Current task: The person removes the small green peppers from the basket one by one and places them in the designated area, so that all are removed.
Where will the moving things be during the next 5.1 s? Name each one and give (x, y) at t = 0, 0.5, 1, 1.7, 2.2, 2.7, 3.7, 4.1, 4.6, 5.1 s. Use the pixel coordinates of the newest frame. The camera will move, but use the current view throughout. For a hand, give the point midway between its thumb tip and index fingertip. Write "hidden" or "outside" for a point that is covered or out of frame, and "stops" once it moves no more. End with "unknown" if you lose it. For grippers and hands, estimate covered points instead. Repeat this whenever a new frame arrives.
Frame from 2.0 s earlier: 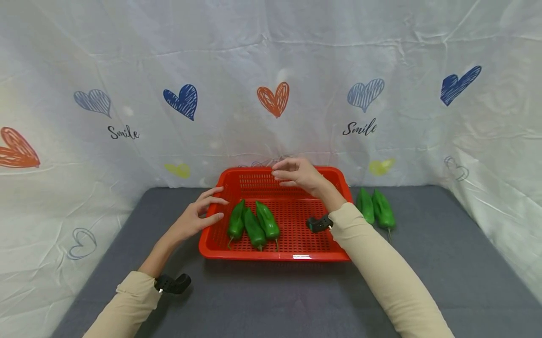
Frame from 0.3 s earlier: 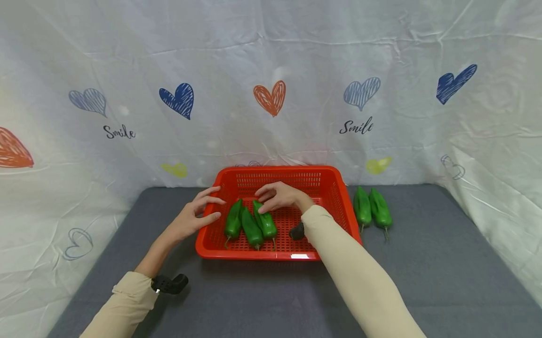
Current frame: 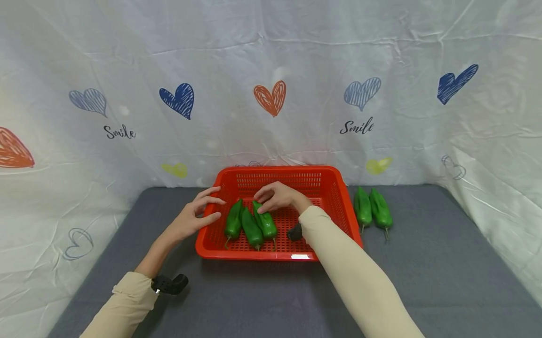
small green pepper: (265, 222) (266, 220) (266, 219) (261, 207) (256, 198) (264, 189) (316, 183) (338, 185) (360, 188) (379, 199)
right hand: (255, 205) (255, 207) (256, 204) (253, 191) (250, 181) (258, 172) (312, 166) (333, 166) (358, 172) (377, 181)

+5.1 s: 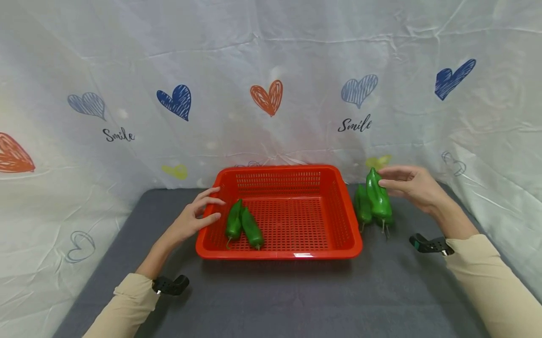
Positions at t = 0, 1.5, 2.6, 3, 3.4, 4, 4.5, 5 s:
small green pepper: (378, 196) (404, 203) (396, 207) stops
right hand: (376, 179) (402, 190) (402, 192) (407, 187) (397, 176) (382, 170) (372, 167) (354, 164)

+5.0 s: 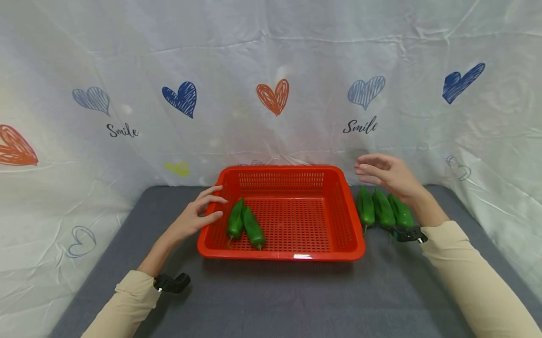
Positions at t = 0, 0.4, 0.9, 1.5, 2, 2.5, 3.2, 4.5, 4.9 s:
right hand: (359, 166) (344, 160) (321, 157) (298, 158) (275, 163) (257, 172) (252, 185) (245, 211) (246, 210)

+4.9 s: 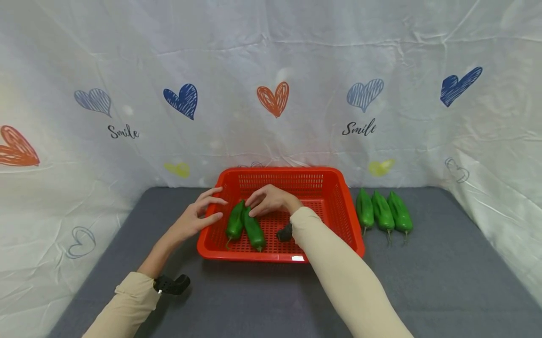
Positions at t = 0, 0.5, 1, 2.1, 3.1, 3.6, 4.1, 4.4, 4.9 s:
small green pepper: (253, 229) (258, 228) (257, 228) (257, 229) (259, 204) (272, 190) (290, 188) (302, 186) (329, 186)
right hand: (246, 211) (247, 208) (249, 203) (248, 213) (254, 187) (270, 173) (287, 169) (300, 167) (329, 167)

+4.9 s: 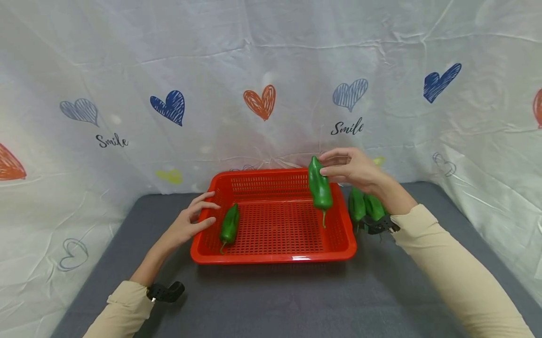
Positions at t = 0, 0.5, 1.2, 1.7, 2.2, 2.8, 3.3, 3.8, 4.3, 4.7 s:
small green pepper: (319, 186) (345, 187) (381, 196) (399, 200) (411, 202) (407, 208) stops
right hand: (318, 167) (344, 169) (381, 179) (400, 183) (410, 188) (407, 196) (412, 194) (417, 188) (406, 180) (387, 179)

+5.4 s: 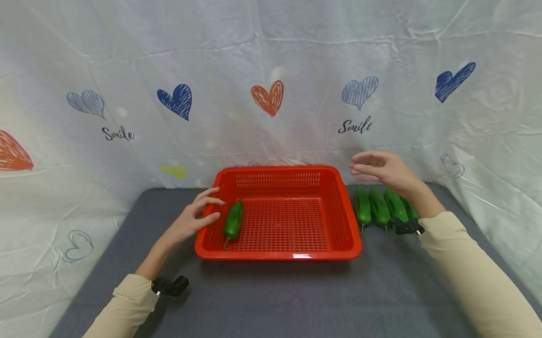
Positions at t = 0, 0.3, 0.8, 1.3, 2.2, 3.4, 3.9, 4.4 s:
right hand: (353, 165) (337, 159) (313, 157) (285, 157) (244, 178) (238, 199) (239, 202) (234, 204)

